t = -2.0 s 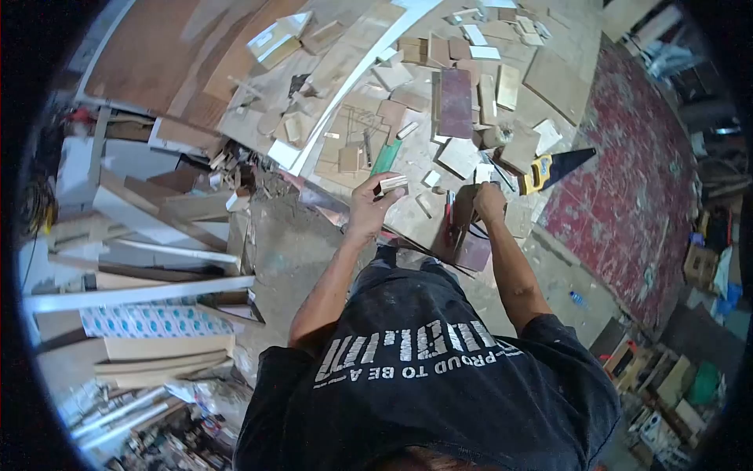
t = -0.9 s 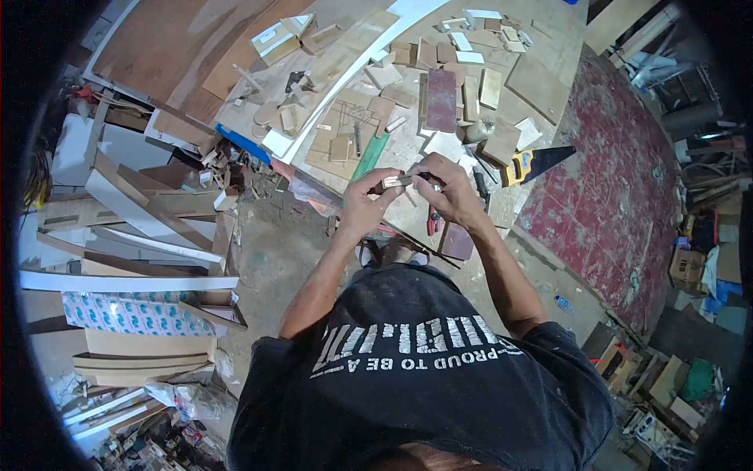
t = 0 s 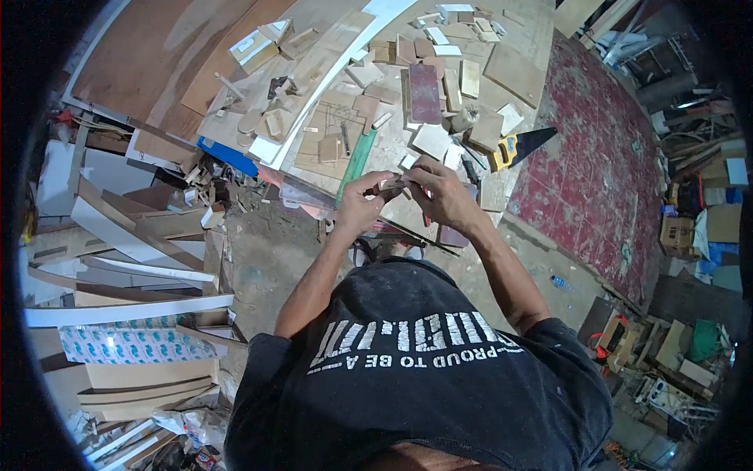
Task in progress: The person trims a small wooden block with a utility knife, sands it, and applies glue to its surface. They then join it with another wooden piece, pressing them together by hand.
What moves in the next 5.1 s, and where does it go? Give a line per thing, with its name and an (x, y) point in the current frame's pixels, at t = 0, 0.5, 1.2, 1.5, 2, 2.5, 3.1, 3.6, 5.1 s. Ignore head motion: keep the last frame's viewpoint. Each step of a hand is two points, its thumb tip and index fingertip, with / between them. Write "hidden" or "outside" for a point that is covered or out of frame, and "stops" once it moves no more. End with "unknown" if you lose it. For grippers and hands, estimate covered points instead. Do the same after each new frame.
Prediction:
small wooden block: (391, 185) (385, 194) (373, 190) (372, 191) (380, 192) (380, 191) (380, 191) (376, 191) (387, 185)
maroon sanding block: (453, 233) (453, 233) (453, 233) (453, 233) (453, 233) (453, 233) (456, 229) (396, 198) (461, 223)
small folded sandpaper pieces: hidden (459, 194) (459, 194) (459, 194) (459, 196) (459, 162) stops
left hand: (389, 192)/(392, 175) (389, 204)/(396, 195) (375, 196)/(383, 184) stops
right hand: (412, 188)/(406, 180) (399, 200)/(401, 194) (380, 196)/(382, 187) (382, 197)/(383, 188) (460, 207)/(468, 192) (462, 165)/(476, 155) (446, 243)/(462, 245) (400, 229)/(411, 223) (460, 234)/(469, 233)

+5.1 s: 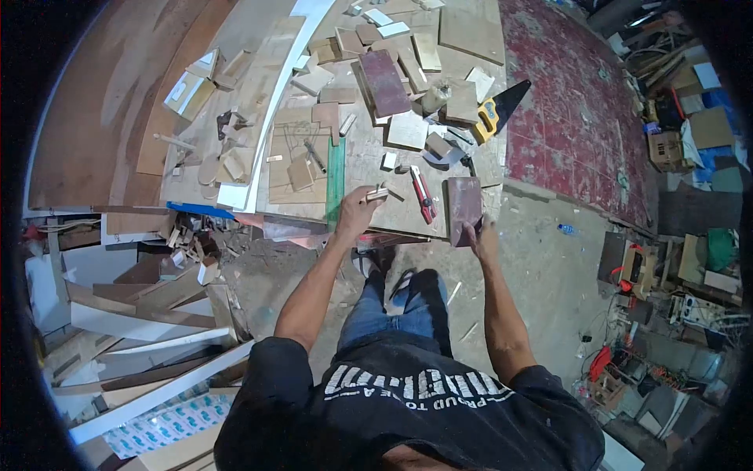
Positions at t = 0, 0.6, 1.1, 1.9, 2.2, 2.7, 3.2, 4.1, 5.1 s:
small wooden block: (375, 194) (403, 201) (416, 222) (390, 228) (376, 227) (376, 222) (385, 229) (366, 193) (364, 189)
left hand: (378, 203)/(375, 193) (409, 210)/(410, 196) (426, 221)/(430, 207) (406, 228)/(407, 205) (398, 229)/(394, 206) (393, 225)/(394, 205) (386, 240)/(388, 219) (368, 197)/(372, 187) (367, 193)/(363, 181)
right hand: (466, 222)/(475, 217) (430, 199)/(423, 190) (440, 229)/(433, 220) (426, 230)/(422, 224) (409, 231)/(405, 225) (413, 247)/(402, 228) (392, 238)/(399, 228) (368, 187)/(371, 184) (430, 188)/(429, 188)

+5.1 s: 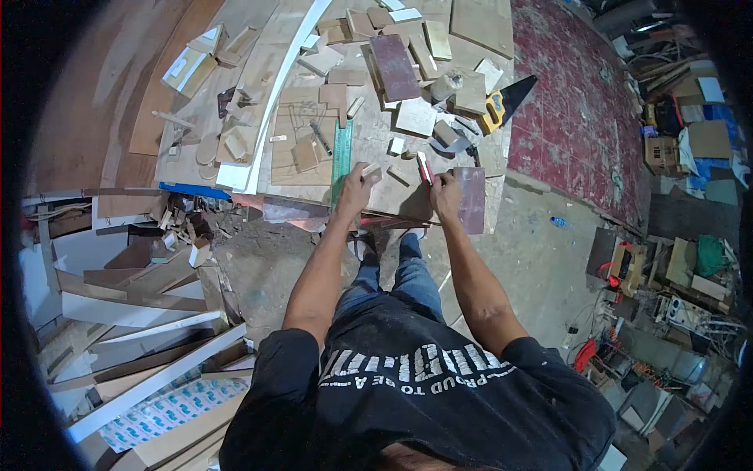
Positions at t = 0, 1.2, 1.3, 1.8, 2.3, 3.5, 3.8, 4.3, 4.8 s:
small wooden block: (371, 173) (421, 177) (425, 177) (430, 183) (428, 180) (401, 199) (401, 197) (398, 189) (388, 191)
red utility knife: (426, 172) (489, 200) (490, 202) (497, 207) (493, 202) (454, 226) (475, 239) (480, 262) (456, 226)
left hand: (374, 177)/(370, 165) (437, 183)/(437, 167) (435, 186)/(444, 168) (440, 190)/(453, 175) (437, 190)/(449, 174) (404, 156)/(405, 170) (411, 164)/(403, 175) (406, 163)/(394, 165) (383, 159)/(376, 162)
right hand: (437, 176)/(435, 176) (486, 211)/(485, 186) (493, 218)/(489, 190) (502, 218)/(495, 191) (504, 219)/(493, 189) (474, 254)/(455, 215) (470, 243)/(461, 208) (476, 250)/(453, 239) (466, 251)/(453, 215)

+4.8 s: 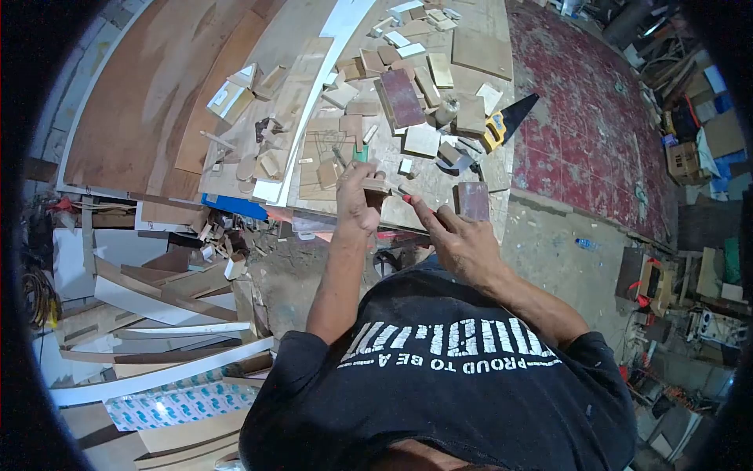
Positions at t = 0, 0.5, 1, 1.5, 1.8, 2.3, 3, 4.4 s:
small wooden block: (375, 188) (370, 180) (387, 186) (382, 177) (383, 177) (393, 195) (396, 178) (396, 175)
red utility knife: (411, 200) (425, 228) (426, 200) (425, 225) (419, 204) (418, 209) (421, 193) (422, 200)
left hand: (370, 163)/(366, 167) (369, 164)/(357, 170) (382, 167)/(375, 171) (377, 159)/(367, 164) (379, 157)/(373, 162) (390, 176)/(389, 181) (397, 156)/(393, 152) (387, 155)/(386, 153)
right hand: (438, 233)/(416, 197) (431, 220)/(411, 210) (449, 230)/(421, 197) (434, 222)/(415, 212) (430, 224)/(426, 195) (437, 231)/(418, 208) (436, 214)/(435, 187) (428, 215)/(420, 206)

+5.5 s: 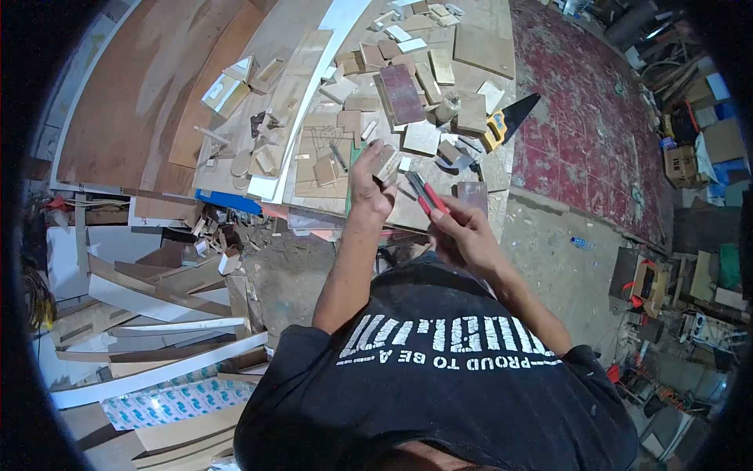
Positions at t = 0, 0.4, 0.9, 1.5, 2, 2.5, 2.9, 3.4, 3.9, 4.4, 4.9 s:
small wooden block: (386, 164) (394, 168) (395, 177) (395, 171) (395, 168) (396, 176) (400, 178) (385, 185) stops
red utility knife: (426, 195) (428, 190) (422, 196) (429, 220) (429, 192) (419, 195) (431, 190) (423, 197) (414, 203) stops
left hand: (380, 141)/(381, 141) (388, 147)/(391, 151) (392, 159)/(392, 160) (376, 146)/(376, 144) (388, 149)/(392, 152) (384, 158)/(384, 157) (386, 164)/(391, 156) (376, 157)/(382, 169) (378, 159)/(380, 171) (378, 160)/(385, 169) (368, 162)/(376, 176)
right hand: (437, 214)/(423, 204) (442, 209)/(432, 180) (439, 221)/(433, 191) (433, 213)/(414, 201) (439, 209)/(433, 186) (434, 229)/(429, 193) (452, 214)/(440, 181) (439, 216)/(430, 192) (430, 222)/(420, 194) stops

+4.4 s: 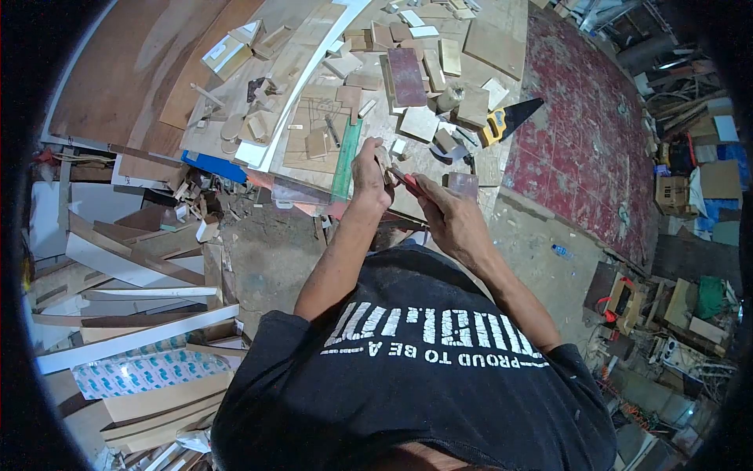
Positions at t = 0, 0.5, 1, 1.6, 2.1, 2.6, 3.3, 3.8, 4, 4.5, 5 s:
small wooden block: (384, 162) (380, 162) (378, 155) (386, 172) (386, 155) (379, 154) (377, 151) (372, 147) (375, 147) (376, 153) (381, 151)
red utility knife: (411, 184) (405, 183) (414, 214) (415, 188) (424, 214) (414, 177) (410, 202) (415, 175) (408, 170) (407, 172) (418, 208)
left hand: (376, 135)/(382, 146) (365, 136)/(372, 152) (356, 132)/(371, 145) (371, 141)/(381, 155) (367, 133)/(379, 141) (362, 134)/(370, 140) (362, 129)/(364, 131) (352, 126)/(362, 134) (357, 126)/(368, 134) (363, 130)/(368, 137) (361, 129)/(366, 131)
right hand: (427, 201)/(419, 177) (423, 203)/(414, 178) (419, 203)/(400, 199) (431, 220)/(417, 182) (428, 203)/(410, 202) (423, 195)/(420, 177) (416, 196)/(401, 197) (421, 189)/(404, 188) (418, 187)/(416, 175) (426, 197)/(425, 180) (422, 196)/(404, 199)

